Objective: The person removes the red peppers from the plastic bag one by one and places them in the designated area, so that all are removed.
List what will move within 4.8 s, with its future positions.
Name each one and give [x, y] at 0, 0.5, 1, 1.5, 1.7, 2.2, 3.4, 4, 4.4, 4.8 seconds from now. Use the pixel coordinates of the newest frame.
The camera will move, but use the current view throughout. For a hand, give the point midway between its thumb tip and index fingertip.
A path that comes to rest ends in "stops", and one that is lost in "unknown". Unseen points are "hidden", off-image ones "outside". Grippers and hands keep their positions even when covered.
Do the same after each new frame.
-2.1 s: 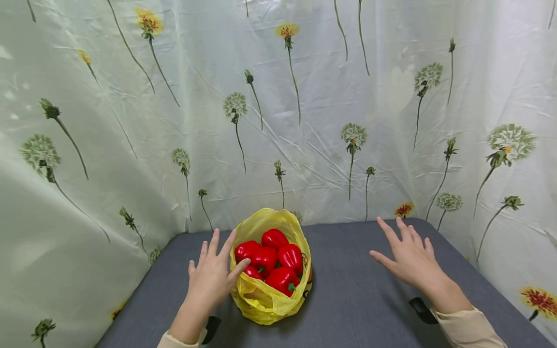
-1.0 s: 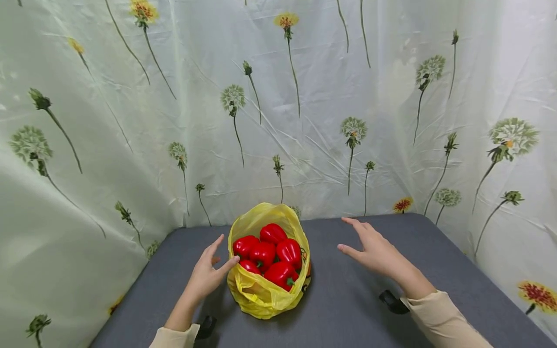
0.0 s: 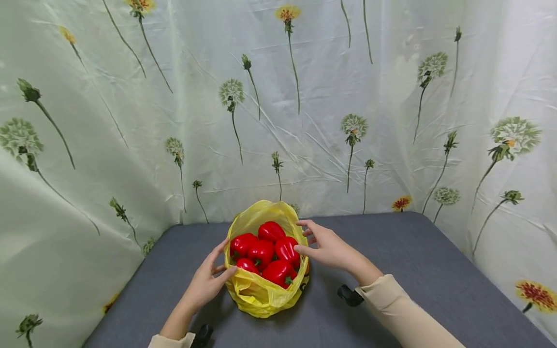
right hand: [293, 238] [281, 239] [279, 240] [282, 246] stops

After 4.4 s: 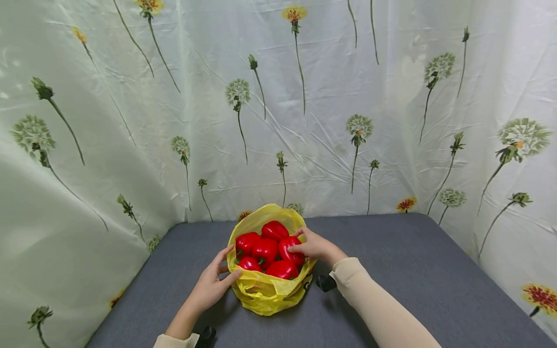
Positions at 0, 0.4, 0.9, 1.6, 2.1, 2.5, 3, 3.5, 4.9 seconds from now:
red bell pepper: [292, 250] [292, 250] [295, 243] [313, 227] [328, 227] [339, 231] [347, 237] stops
right hand: [289, 247] [289, 245] [293, 235] [313, 220] [330, 220] [342, 224] [350, 229] stops

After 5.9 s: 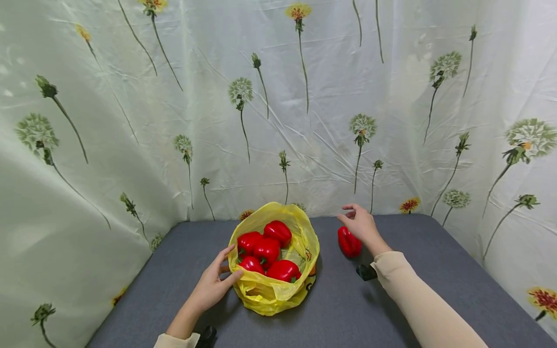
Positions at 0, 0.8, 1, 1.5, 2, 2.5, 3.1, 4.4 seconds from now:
right hand: [338, 213] [304, 215] [298, 219] [290, 225] [286, 226] [281, 226] [278, 228] [280, 232]

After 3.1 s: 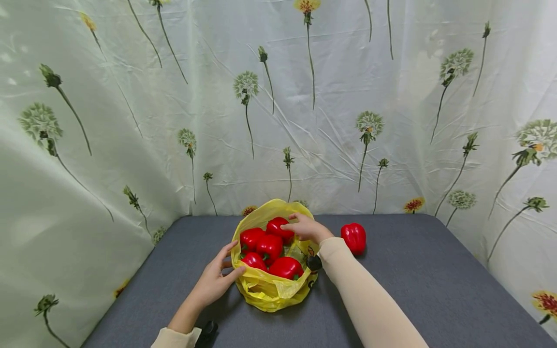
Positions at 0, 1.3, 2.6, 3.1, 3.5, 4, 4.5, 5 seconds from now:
red bell pepper: [280, 230] [280, 231] [283, 231] [285, 228] [287, 225] [297, 217] [316, 210] [341, 204]
right hand: [281, 225] [283, 229] [285, 229] [287, 227] [290, 223] [301, 216] [321, 208] [348, 202]

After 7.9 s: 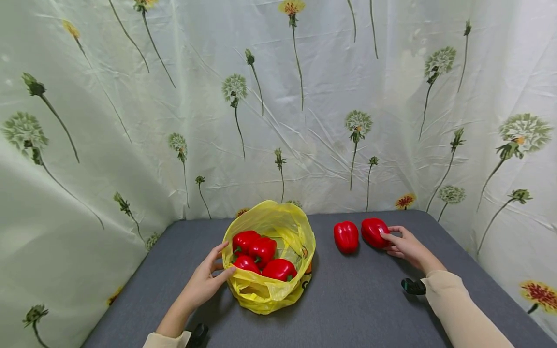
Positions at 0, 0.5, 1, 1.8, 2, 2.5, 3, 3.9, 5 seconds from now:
right hand: [385, 232] [385, 233] [386, 234] [383, 236] [383, 236] [383, 236] [383, 236] [381, 234] [352, 212]

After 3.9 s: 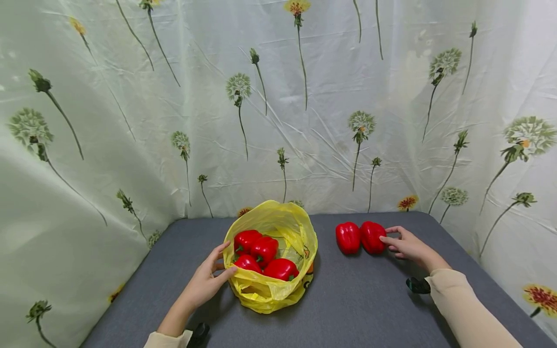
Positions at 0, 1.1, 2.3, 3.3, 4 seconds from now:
right hand: [383, 235] [355, 212] [289, 245] [278, 265] [278, 267]

